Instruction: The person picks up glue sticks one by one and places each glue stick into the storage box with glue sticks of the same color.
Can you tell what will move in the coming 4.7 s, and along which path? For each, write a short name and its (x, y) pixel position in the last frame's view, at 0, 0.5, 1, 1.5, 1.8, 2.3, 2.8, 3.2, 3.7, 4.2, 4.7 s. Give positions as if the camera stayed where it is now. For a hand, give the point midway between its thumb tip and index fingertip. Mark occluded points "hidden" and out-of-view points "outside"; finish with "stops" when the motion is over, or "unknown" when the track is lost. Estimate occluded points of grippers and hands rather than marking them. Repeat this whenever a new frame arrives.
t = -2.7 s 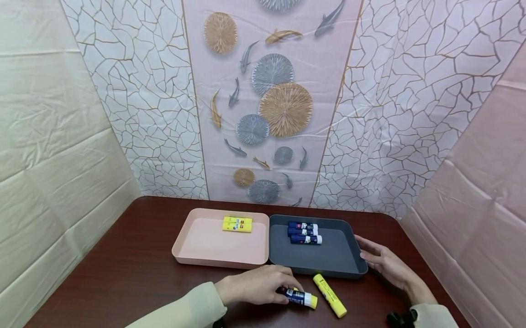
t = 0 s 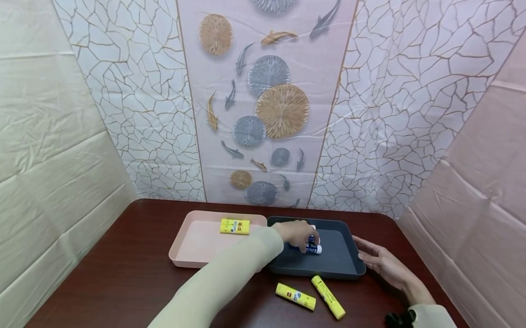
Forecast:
yellow glue stick: (296, 296) (296, 296) (296, 296) (296, 296) (296, 296) (296, 296) (296, 298) (298, 298) (299, 297) (297, 290) (288, 267)
left hand: (317, 247) (314, 247) (316, 246) (316, 247) (311, 261) (305, 279) (308, 297) (307, 300) (307, 297) (306, 289) (297, 265)

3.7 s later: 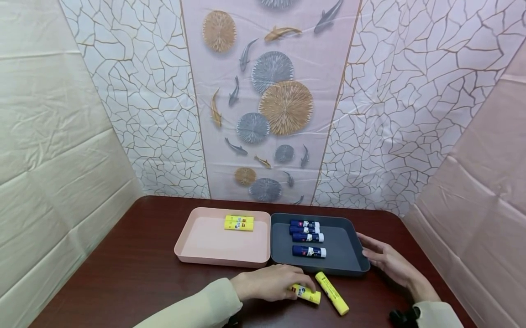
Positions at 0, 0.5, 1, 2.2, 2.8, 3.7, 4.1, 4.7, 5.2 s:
yellow glue stick: (302, 292) (301, 286) (291, 262) (248, 227) (243, 229) (241, 231) stops
left hand: (311, 293) (310, 285) (301, 261) (256, 227) (251, 228) (250, 230) (249, 231) (261, 224) (279, 236)

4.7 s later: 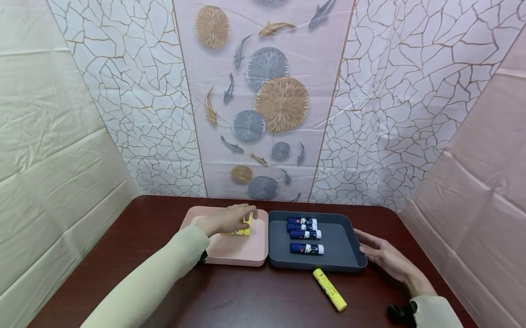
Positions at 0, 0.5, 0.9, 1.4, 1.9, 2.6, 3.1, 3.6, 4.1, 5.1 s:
yellow glue stick: (330, 290) (330, 290) (330, 290) (330, 290) (331, 292) (331, 294) (329, 295) (328, 291) (307, 266) (245, 227)
left hand: (258, 222) (277, 234) (293, 250) (316, 265) (333, 286) (332, 291) (333, 294) (333, 289) (315, 263) (256, 227)

